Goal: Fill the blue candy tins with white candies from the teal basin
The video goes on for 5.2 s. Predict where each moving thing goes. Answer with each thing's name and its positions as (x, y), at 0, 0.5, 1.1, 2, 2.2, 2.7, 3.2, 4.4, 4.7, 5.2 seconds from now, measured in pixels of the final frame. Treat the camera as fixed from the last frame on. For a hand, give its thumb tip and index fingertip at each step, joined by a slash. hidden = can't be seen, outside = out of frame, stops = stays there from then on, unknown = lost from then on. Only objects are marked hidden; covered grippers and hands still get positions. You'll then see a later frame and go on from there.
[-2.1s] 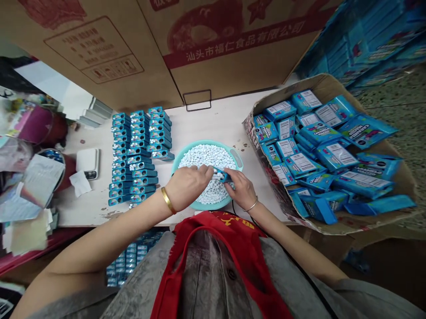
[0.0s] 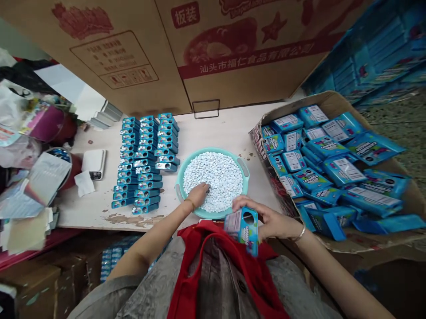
metal scoop: (207, 187) (218, 185) (222, 179) (217, 178) (217, 184) (224, 183) (201, 177) (225, 181) (215, 172) (217, 181)
blue candy tin: (242, 228) (257, 184) (230, 184) (252, 179) (253, 179) (232, 182) (236, 181) (230, 185) (231, 184) (250, 181)
left hand: (204, 193)/(209, 191) (210, 190)/(212, 184) (208, 186)/(213, 183) (212, 185)/(219, 182) (208, 187)/(212, 183) (208, 186)/(213, 184) (190, 182)/(195, 181) (211, 185)/(220, 180) (200, 176)/(202, 177) (212, 187)/(219, 183)
right hand: (252, 245)/(232, 213) (255, 193)/(260, 183) (236, 192)/(231, 181) (255, 188)/(257, 178) (254, 188)/(256, 179) (240, 191)/(234, 180) (244, 190)/(239, 179) (237, 192)/(232, 182) (240, 192)/(235, 182) (253, 190)/(253, 180)

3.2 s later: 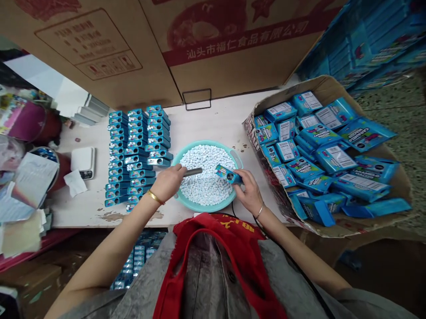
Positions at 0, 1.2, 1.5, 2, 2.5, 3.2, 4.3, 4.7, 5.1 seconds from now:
metal scoop: (193, 172) (216, 175) (206, 167) (211, 175) (210, 178) (214, 176) (156, 170) (159, 170) (193, 193)
blue candy tin: (228, 175) (222, 178) (223, 177) (242, 175) (232, 175) (219, 182) (157, 175) (156, 169) (156, 169)
blue candy tin: (304, 168) (304, 168) (304, 168) (304, 168) (304, 168) (304, 168) (301, 165) (268, 167) (244, 164)
left hand: (182, 178)/(187, 176) (201, 181)/(211, 175) (190, 171)/(193, 172) (206, 181)/(212, 177) (199, 184)/(204, 179) (205, 189)/(207, 175) (155, 180)/(153, 176) (158, 181)/(157, 176) (188, 200)/(189, 198)
right hand: (236, 183)/(232, 173) (230, 186)/(224, 175) (232, 185)/(227, 175) (245, 183)/(245, 173) (239, 184)/(236, 174) (222, 189)/(222, 178) (294, 166)/(316, 166) (271, 166)/(270, 158) (249, 155)/(242, 153)

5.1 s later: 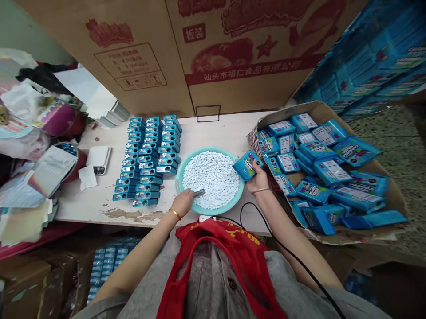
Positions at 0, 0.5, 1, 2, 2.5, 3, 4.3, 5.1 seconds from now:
metal scoop: (198, 192) (215, 179) (226, 176) (214, 167) (221, 179) (232, 173) (227, 179) (233, 171)
blue candy tin: (248, 165) (257, 172) (256, 173) (243, 175) (257, 172) (244, 175) (254, 173) (241, 175)
left hand: (193, 199)/(195, 198) (215, 185)/(217, 183) (216, 181)/(217, 176) (205, 170)/(207, 170) (220, 183)/(224, 181) (223, 177)/(225, 175) (218, 183)/(221, 179) (224, 172)/(225, 174)
right hand: (253, 159)/(247, 157) (260, 168)/(258, 163) (256, 180)/(261, 171) (247, 182)/(247, 174) (256, 181)/(264, 173) (250, 183)/(248, 174) (255, 181)/(259, 174) (246, 183)/(244, 174)

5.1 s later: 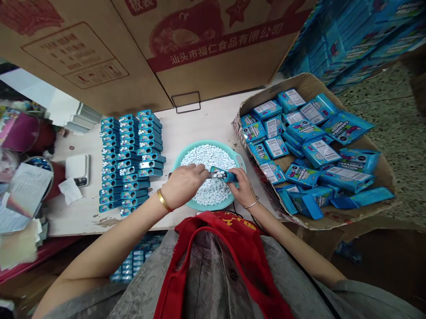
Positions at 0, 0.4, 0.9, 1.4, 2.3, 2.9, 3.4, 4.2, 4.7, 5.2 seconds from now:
metal scoop: (212, 175) (199, 173) (207, 177) (213, 176) (192, 176) (151, 182) (180, 185) (210, 176) (213, 175) (194, 161)
blue candy tin: (223, 175) (225, 174) (234, 169) (221, 177) (197, 176) (149, 188) (150, 180) stops
blue candy tin: (302, 175) (302, 175) (302, 175) (302, 175) (301, 163) (296, 169) (246, 176) (238, 172) (222, 177) (229, 172)
left hand: (202, 178)/(205, 178) (193, 177)/(197, 175) (199, 181)/(204, 175) (200, 180)/(205, 179) (189, 183)/(186, 176) (148, 190)/(145, 187) (174, 191)/(175, 190) (202, 182)/(204, 176) (201, 179)/(205, 178) (188, 166)/(192, 167)
right hand: (230, 182)/(227, 173) (231, 180)/(229, 171) (234, 178)/(241, 168) (226, 183)/(222, 174) (285, 162)/(292, 160) (291, 177)/(303, 170) (257, 180)/(241, 168) (239, 181)/(243, 170) (226, 184)/(221, 173) (233, 181)/(233, 170)

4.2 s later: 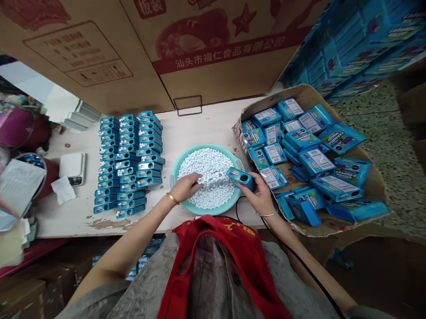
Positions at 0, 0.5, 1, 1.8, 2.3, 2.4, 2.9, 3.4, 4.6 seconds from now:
metal scoop: (210, 180) (215, 179) (194, 164) (212, 182) (212, 173) (196, 172) (211, 184) (215, 181) (209, 186)
blue candy tin: (240, 177) (223, 181) (230, 177) (225, 179) (225, 180) (228, 178) (239, 175) (224, 179) (236, 173)
left hand: (202, 185)/(204, 180) (203, 183)/(206, 182) (189, 169)/(193, 170) (200, 187)/(205, 184) (196, 178)/(199, 177) (186, 178)/(190, 176) (206, 190)/(212, 184) (202, 186)/(205, 184) (201, 191)/(203, 185)
right hand: (239, 186)/(244, 175) (227, 188)/(222, 177) (234, 185)/(235, 175) (233, 187)/(227, 176) (231, 187)/(226, 176) (234, 186)/(230, 175) (239, 182)/(243, 172) (232, 187)/(226, 176) (237, 182)/(239, 172)

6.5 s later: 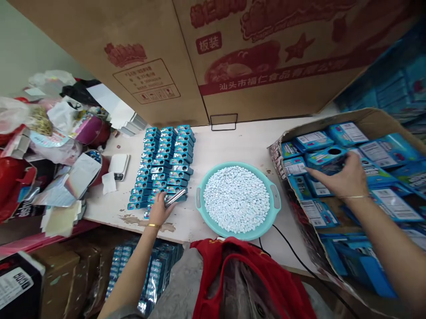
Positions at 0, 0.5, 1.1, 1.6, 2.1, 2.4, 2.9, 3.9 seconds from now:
metal scoop: (176, 197) (230, 204) (237, 195) (251, 196) (224, 184) (241, 191) (241, 197) (243, 195)
blue candy tin: (326, 160) (273, 203) (270, 198) (258, 201) (260, 197) (273, 195) (261, 196) (272, 195)
left hand: (174, 202)/(171, 194) (231, 209)/(232, 207) (227, 202)/(230, 195) (233, 200)/(240, 196) (216, 189)/(218, 188) (236, 197)/(239, 194) (230, 202)/(233, 197) (237, 200)/(242, 197)
right hand: (305, 171)/(331, 155) (266, 200)/(271, 192) (270, 206)/(275, 195) (260, 209)/(257, 199) (265, 206)/(265, 196) (273, 204)/(279, 194) (269, 207)/(267, 196) (273, 204)/(277, 194)

